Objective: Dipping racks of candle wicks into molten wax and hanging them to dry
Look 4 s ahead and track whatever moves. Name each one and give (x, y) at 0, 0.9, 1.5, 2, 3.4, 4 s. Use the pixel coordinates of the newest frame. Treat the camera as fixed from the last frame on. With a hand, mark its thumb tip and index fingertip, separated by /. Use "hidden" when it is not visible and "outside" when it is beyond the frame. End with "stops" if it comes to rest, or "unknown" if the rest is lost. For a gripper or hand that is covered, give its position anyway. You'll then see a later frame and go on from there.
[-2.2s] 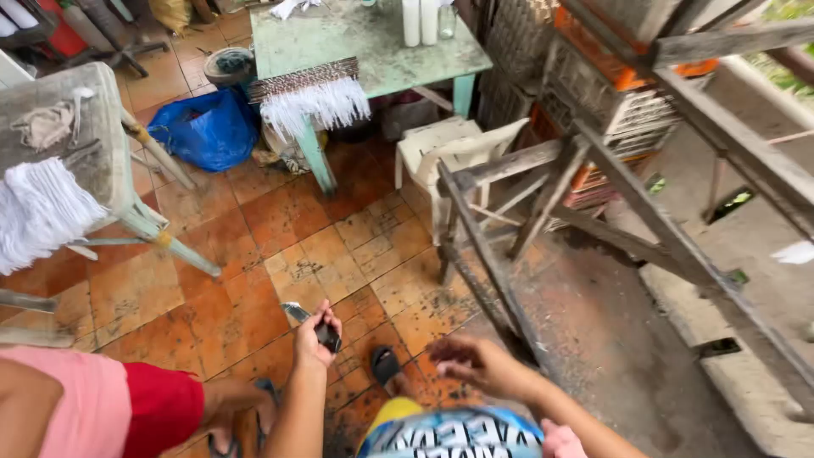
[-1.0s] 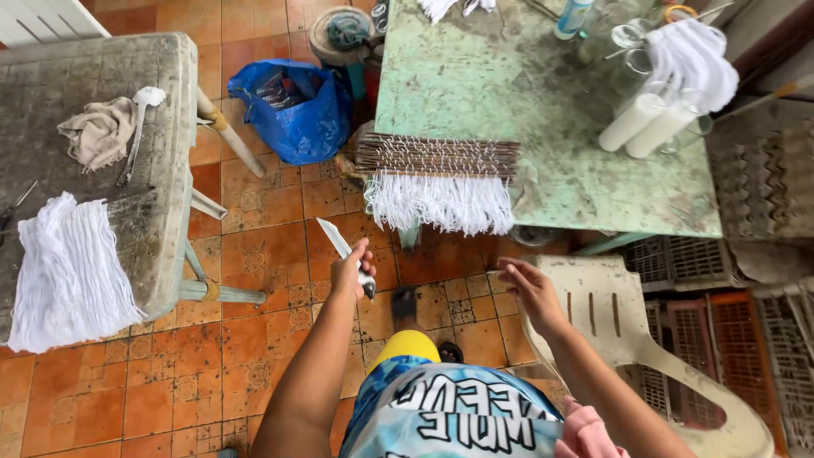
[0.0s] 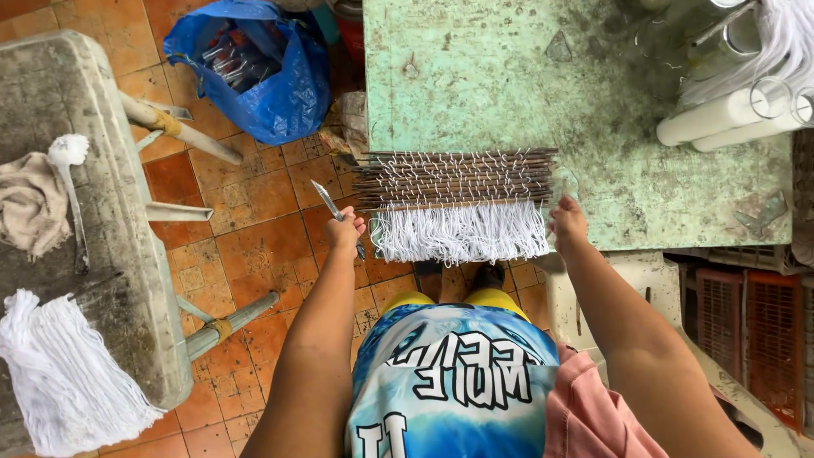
knife with black handle: (337, 214) (339, 208) (341, 202) (342, 208) (342, 212) (339, 266)
bundle of sticks with white wicks: (458, 201) (458, 202) (458, 204) (461, 207) (464, 208) (474, 265)
left hand: (348, 211)/(349, 207) (353, 206)/(354, 204) (358, 206)/(355, 203) (362, 201)/(360, 205) (367, 207)/(363, 206) (367, 271)/(368, 265)
right hand: (555, 206)/(567, 193) (552, 203)/(565, 189) (552, 201)/(559, 191) (561, 190)/(562, 194) (568, 190)/(569, 190) (605, 259)/(610, 257)

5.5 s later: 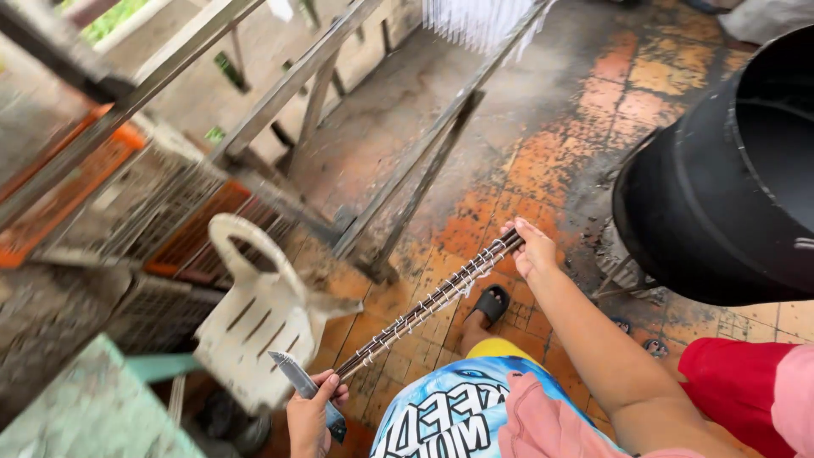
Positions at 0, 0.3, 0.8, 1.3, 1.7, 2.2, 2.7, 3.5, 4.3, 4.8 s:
knife with black handle: (307, 391) (363, 276) (442, 121) outside outside outside outside outside outside outside
bundle of sticks with white wicks: (429, 307) (482, 228) (562, 100) outside outside outside outside outside outside outside
left hand: (335, 376)/(333, 374) (390, 272)/(387, 271) (467, 122)/(463, 123) outside outside outside outside outside outside outside
right hand: (518, 222)/(515, 219) (584, 165)/(584, 161) (680, 57)/(680, 57) outside outside outside outside outside (778, 57)/(777, 60) outside

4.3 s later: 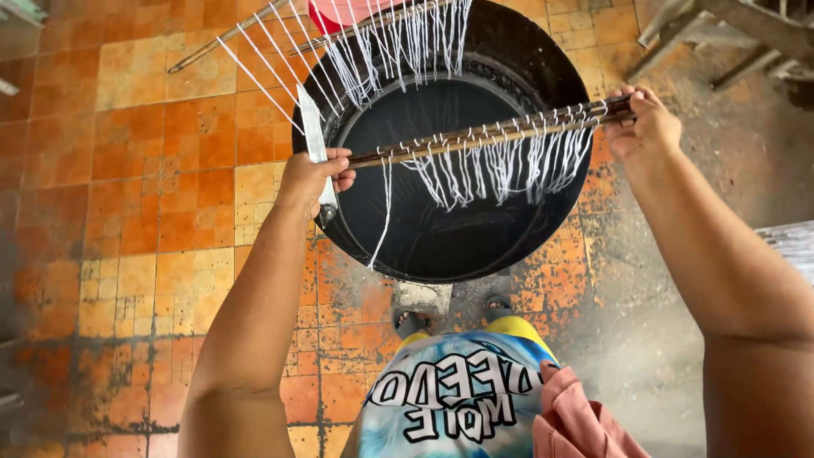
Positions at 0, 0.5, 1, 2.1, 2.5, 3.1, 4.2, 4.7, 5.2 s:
knife with black handle: (317, 150) (285, 91) (324, 195) (351, 168) (347, 165) (331, 157) (340, 175) stops
bundle of sticks with white wicks: (486, 134) (478, 76) (470, 167) (448, 150) (446, 141) (443, 135) (443, 161) stops
left hand: (347, 160)/(349, 154) (324, 106)/(326, 98) (347, 201)/(348, 194) (365, 171)/(365, 169) (360, 166)/(361, 164) (344, 166)/(348, 161) (355, 184)/(355, 179) stops
right hand: (637, 93)/(638, 86) (654, 29)/(659, 18) (606, 118)/(606, 110) (533, 114)/(533, 116) (537, 99)/(536, 100) (557, 87)/(550, 88) (537, 128)/(536, 124) stops

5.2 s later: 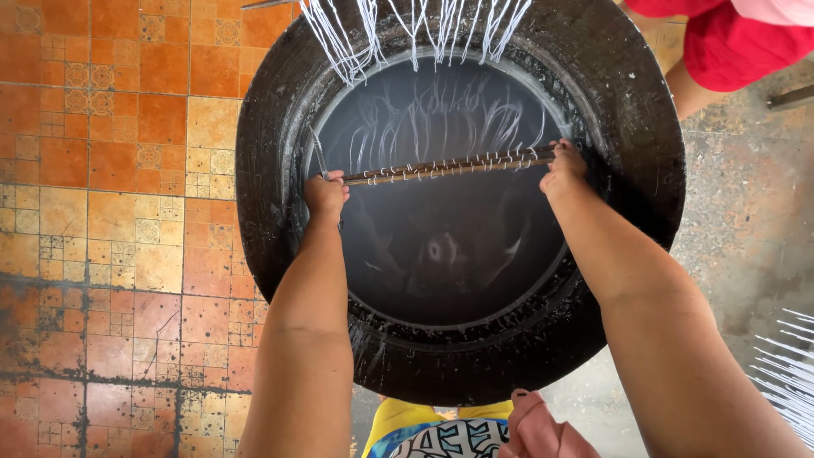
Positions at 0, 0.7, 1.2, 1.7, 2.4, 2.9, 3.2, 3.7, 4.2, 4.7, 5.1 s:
knife with black handle: (322, 165) (318, 164) (316, 164) (272, 187) (276, 348) (283, 360) (239, 356) (443, 356) (444, 338) (443, 349) outside
bundle of sticks with white wicks: (449, 167) (445, 164) (447, 166) (468, 179) (475, 340) (470, 353) (470, 375) (480, 372) (473, 388) (457, 414) (452, 431)
single stick with white wicks: hidden hidden hidden hidden hidden hidden hidden hidden (456, 336) (463, 354) outside
left hand: (340, 179)/(341, 173) (337, 178)/(338, 172) (335, 178)/(336, 172) (301, 201)/(306, 190) (314, 361)/(312, 345) (317, 372)/(316, 360) (276, 367)/(271, 364) (435, 368)/(436, 349) (426, 342)/(429, 331) (416, 364)/(409, 342) outside
right hand: (559, 142)/(563, 136) (555, 139)/(560, 135) (564, 140)/(568, 134) (643, 138)/(646, 132) (644, 304)/(643, 295) (631, 314)/(634, 316) (679, 340)/(694, 348) (478, 401)/(496, 365) (468, 411)/(496, 370) (468, 425)/(496, 388) (466, 409)/(494, 381)

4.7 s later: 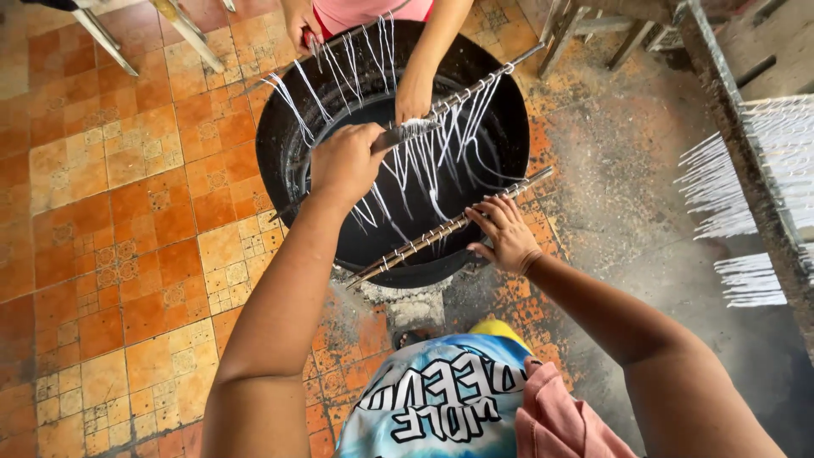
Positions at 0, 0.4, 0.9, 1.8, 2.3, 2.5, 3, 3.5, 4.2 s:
knife with black handle: (397, 134) (398, 103) (395, 89) (346, 130) (241, 331) (257, 373) outside (596, 369) (578, 437)
single stick with white wicks: (407, 131) (405, 107) (396, 104) (357, 154) (332, 334) (345, 362) (425, 304) (461, 285) (415, 334)
left hand: (388, 148)/(381, 143) (388, 124)/(380, 120) (395, 113)/(368, 122) (353, 159)/(340, 170) (291, 356)/(284, 357) (310, 403)/(321, 381) outside (631, 375)/(624, 368) (558, 422)/(590, 419)
right hand: (464, 246)/(465, 208) (462, 245)/(464, 208) (500, 284)/(507, 241) (712, 272)/(724, 224) (641, 342)/(639, 281) (629, 381)/(628, 344) (655, 412)/(658, 381) (660, 384)/(662, 364) (630, 409)/(626, 393)

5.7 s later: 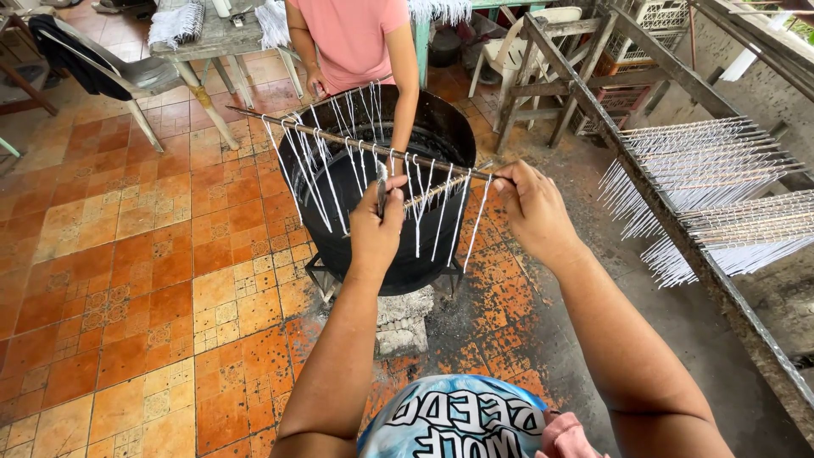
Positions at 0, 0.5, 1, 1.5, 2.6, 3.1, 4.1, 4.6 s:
knife with black handle: (382, 191) (404, 321) (334, 190) (355, 23) (388, 77) (390, 135) (380, 109) (378, 172)
single stick with white wicks: (366, 145) (368, 114) (351, 57) (346, 48) (349, 32) (333, 24) (322, 33) (321, 11)
left hand: (399, 193)/(406, 182) (410, 339)/(424, 328) (319, 231)/(320, 188) (355, 91)/(370, 43) (384, 131)/(377, 93) (372, 180)/(381, 148) (369, 151)/(376, 121) (356, 205)/(373, 178)
right hand: (497, 182)/(501, 181) (502, 150)/(500, 157) (485, 86)/(487, 96) (469, 63)/(471, 64) (464, 37)/(462, 41) (452, 30)/(450, 40) (438, 42)/(436, 45) (446, 22)/(443, 31)

